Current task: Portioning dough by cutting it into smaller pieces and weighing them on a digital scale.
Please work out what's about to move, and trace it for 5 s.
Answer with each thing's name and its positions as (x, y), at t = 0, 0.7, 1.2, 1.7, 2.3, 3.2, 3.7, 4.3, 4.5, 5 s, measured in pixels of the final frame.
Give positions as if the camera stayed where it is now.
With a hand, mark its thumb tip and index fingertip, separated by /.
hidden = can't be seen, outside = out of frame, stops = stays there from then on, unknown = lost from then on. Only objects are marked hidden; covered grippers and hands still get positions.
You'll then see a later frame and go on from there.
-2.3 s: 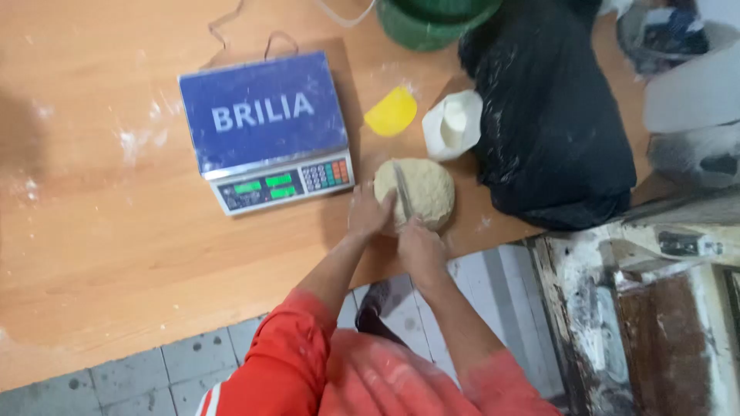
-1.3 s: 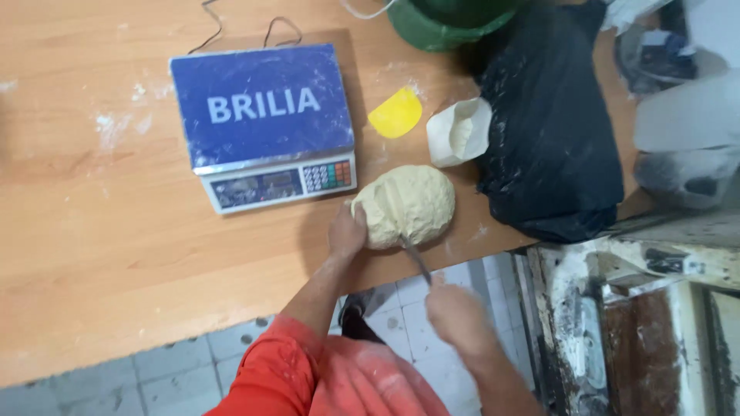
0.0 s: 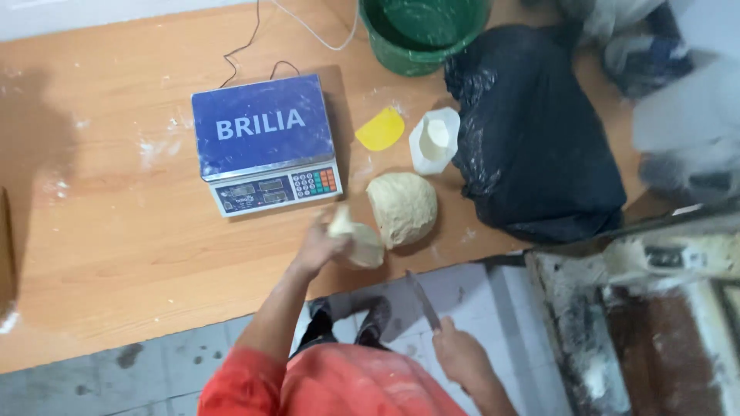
kitchen knife: (424, 303) (310, 244) (305, 241) (388, 289) (389, 282) (377, 270) (379, 241) (247, 161) (253, 166) (260, 158)
rounded dough chunk: (358, 242) (324, 240) (313, 235) (336, 242) stops
wedge-shaped dough portion: hidden hidden hidden (293, 254) (249, 134) (249, 134) (249, 134) (234, 142) (235, 143) (228, 154)
left hand: (348, 233)/(331, 210) (316, 267)/(303, 248) (295, 270)/(286, 251) (283, 258)/(289, 241) (278, 199)/(277, 195) (333, 247)/(332, 233) (272, 181)/(249, 175) (229, 165)/(223, 154) (231, 169)/(229, 159) (221, 186)/(220, 184)
right hand: (439, 331)/(446, 329) (332, 268)/(338, 265) (324, 267)/(330, 261) (397, 327)/(409, 325) (390, 320)/(399, 321) (387, 299)/(396, 300) (394, 269)/(401, 268) (269, 189)/(284, 182) (273, 196)/(284, 182) (267, 195)/(276, 201)

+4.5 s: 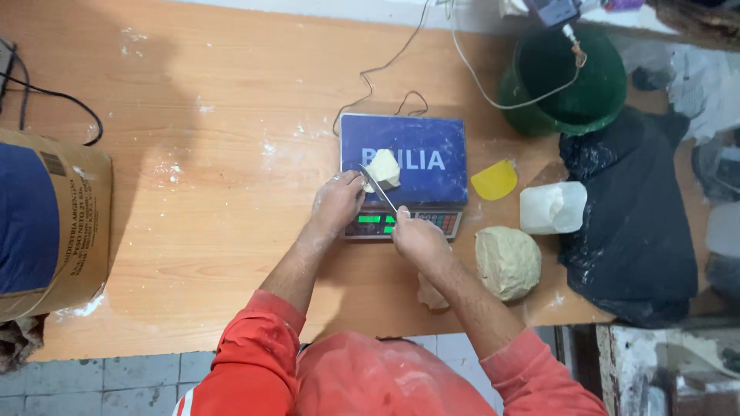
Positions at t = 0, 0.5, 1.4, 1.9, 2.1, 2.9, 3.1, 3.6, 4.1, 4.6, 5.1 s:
kitchen knife: (380, 192) (401, 190) (450, 256) (483, 310) (476, 310) (446, 291) (450, 300) (462, 293) (453, 291) stops
rounded dough chunk: (431, 292) (431, 292) (431, 292) (431, 292) (431, 292) (445, 273) (445, 279) (445, 279) (442, 279) (443, 279) (452, 284)
left hand: (363, 191)/(364, 181) (345, 204)/(342, 201) (370, 273)/(368, 274) (433, 273)/(425, 264) (448, 279)/(440, 273) (424, 273)/(421, 272) (438, 284)/(435, 279) (379, 172)/(369, 158) (433, 273)/(428, 267) (432, 278)/(426, 278) (436, 278)/(424, 272)
right hand: (398, 228)/(406, 215) (403, 230)/(404, 235) (456, 291)/(454, 283) (485, 346)/(483, 351) (484, 341)/(483, 342) (460, 326)/(464, 327) (460, 333)/(465, 332) (463, 327)/(468, 333) (462, 323)/(466, 326) (468, 330)/(470, 327) (466, 327)/(469, 329)

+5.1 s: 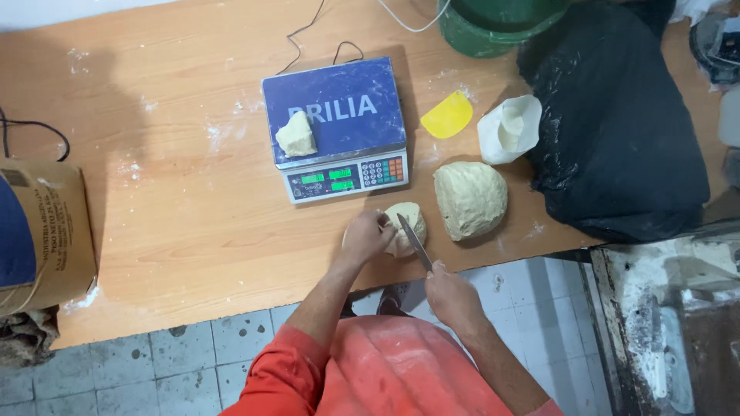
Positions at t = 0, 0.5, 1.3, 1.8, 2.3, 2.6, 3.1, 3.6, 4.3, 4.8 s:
kitchen knife: (415, 244) (419, 246) (433, 248) (421, 252) (411, 250) (417, 252) (433, 244) (436, 253) (427, 270) (410, 249)
wedge-shaped dough portion: (296, 135) (296, 135) (296, 135) (296, 135) (296, 135) (296, 135) (296, 135) (296, 135) (307, 158) (136, 154)
left hand: (395, 230)/(386, 227) (306, 132)/(294, 131) (391, 248)/(386, 245) (400, 229)/(395, 232) (364, 195)/(364, 194) (312, 134)/(302, 132) (398, 244)/(409, 222) (392, 233)/(391, 232) (320, 159)/(309, 131) (152, 157)/(106, 153)
right hand: (430, 275)/(437, 278) (431, 277)/(438, 278) (445, 280)/(450, 281) (437, 283)/(441, 284) (427, 279)/(434, 281) (430, 282)/(438, 285) (443, 279)/(451, 281) (446, 283)/(452, 285) (438, 302)/(442, 306) (405, 280)/(414, 289)

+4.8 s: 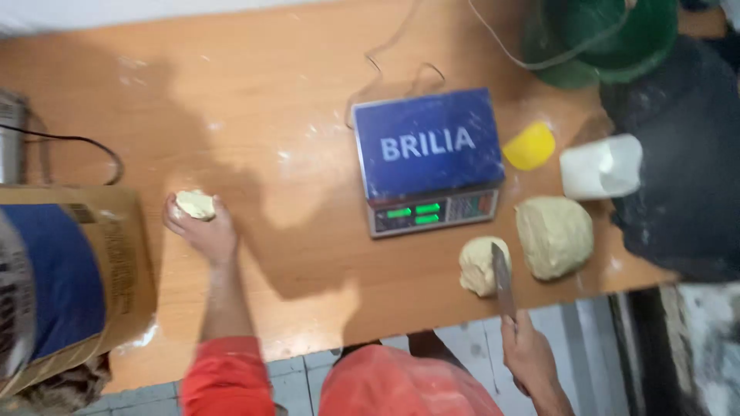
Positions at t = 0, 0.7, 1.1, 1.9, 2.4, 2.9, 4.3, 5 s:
kitchen knife: (503, 283) (479, 253) (457, 248) (525, 318) (450, 257) (431, 258) (505, 291) (427, 162)
rounded dough chunk: (483, 266) (475, 255) (478, 252) (503, 251) stops
wedge-shaped dough portion: (195, 205) (224, 237) stops
lumpy dough portion: hidden hidden hidden (449, 294) (434, 267) (434, 267) (414, 133) (420, 141)
left hand: (208, 204)/(158, 206) (476, 269)/(454, 238) (467, 267)/(452, 245) (450, 300)/(438, 272) (446, 279)/(430, 257) (431, 280)/(427, 257) (454, 283)/(450, 260) (406, 165)/(406, 152)
right hand: (507, 319)/(513, 326) (500, 296)/(501, 292) (476, 276)/(477, 275) (548, 347)/(549, 345) (468, 293)/(469, 295) (446, 296)/(452, 284) (514, 327)/(516, 330) (456, 190)/(462, 187)

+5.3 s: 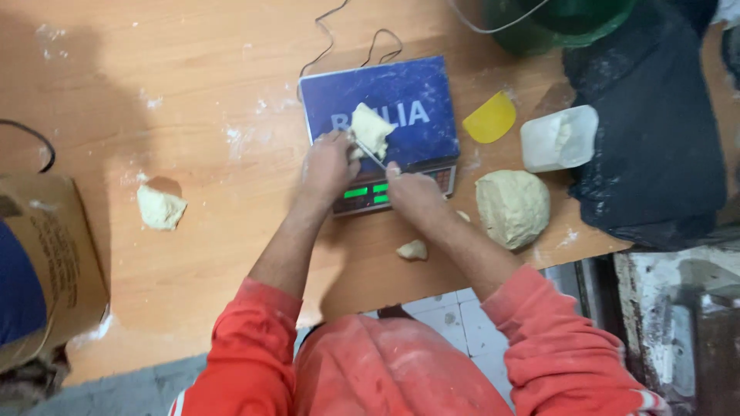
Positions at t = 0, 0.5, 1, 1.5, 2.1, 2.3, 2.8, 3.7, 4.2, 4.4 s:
kitchen knife: (371, 155) (462, 262) (492, 284) (422, 286) (407, 280) (439, 279) (453, 295) (439, 288) (394, 164) (343, 227)
lumpy dough portion: (370, 131) (390, 140) (390, 140) (390, 140) (390, 140) (390, 140) (390, 140) (390, 140) (372, 146) (288, 167)
small oblong dough scrap: (413, 250) (417, 263) (420, 260) (415, 271) (415, 262) (415, 262) (415, 262) (416, 271) (419, 281) (419, 281)
left hand: (351, 159)/(350, 146) (405, 269)/(403, 256) (417, 260)/(410, 253) (406, 277)/(399, 272) (382, 240)/(377, 232) (388, 146)/(375, 136) (394, 267)/(384, 275) (402, 270)/(399, 259) (348, 160)/(346, 142) (268, 168)/(292, 155)
right hand: (397, 186)/(398, 178) (469, 297)/(472, 288) (500, 320)/(499, 316) (445, 321)/(444, 312) (428, 305)/(433, 304) (445, 313)/(451, 309) (458, 329)/(460, 327) (455, 319)/(458, 312) (397, 196)/(405, 199) (364, 254)/(366, 247)

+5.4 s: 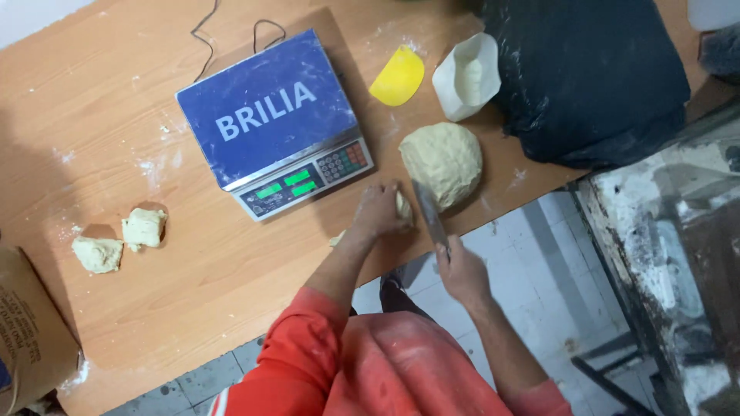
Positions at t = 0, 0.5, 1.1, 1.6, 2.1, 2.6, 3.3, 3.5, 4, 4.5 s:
kitchen knife: (430, 215) (408, 233) (415, 226) (456, 261) (447, 251) (400, 237) (437, 240) (441, 240) (456, 238) (444, 237)
rounded dough chunk: (401, 209) (391, 227) (304, 143) (271, 126) stops
small dough nugget: hidden hidden (413, 218) (413, 218) (409, 231) (403, 231) (412, 223) stops
left hand: (408, 224)/(396, 184) (393, 238)/(387, 216) (307, 147)/(278, 106) (407, 226)/(425, 206) (409, 232)/(396, 215) (389, 236)/(387, 226) (288, 138)/(279, 137) (288, 119)/(258, 106) (402, 244)/(406, 232) (390, 217)/(395, 210)
right hand: (440, 247)/(447, 247) (421, 268)/(426, 262) (418, 260)/(428, 260) (456, 291)/(460, 297) (455, 282)/(461, 286) (417, 266)/(423, 262) (440, 275)/(450, 265) (440, 274)/(448, 278) (458, 270)/(465, 275) (451, 268)/(456, 273)

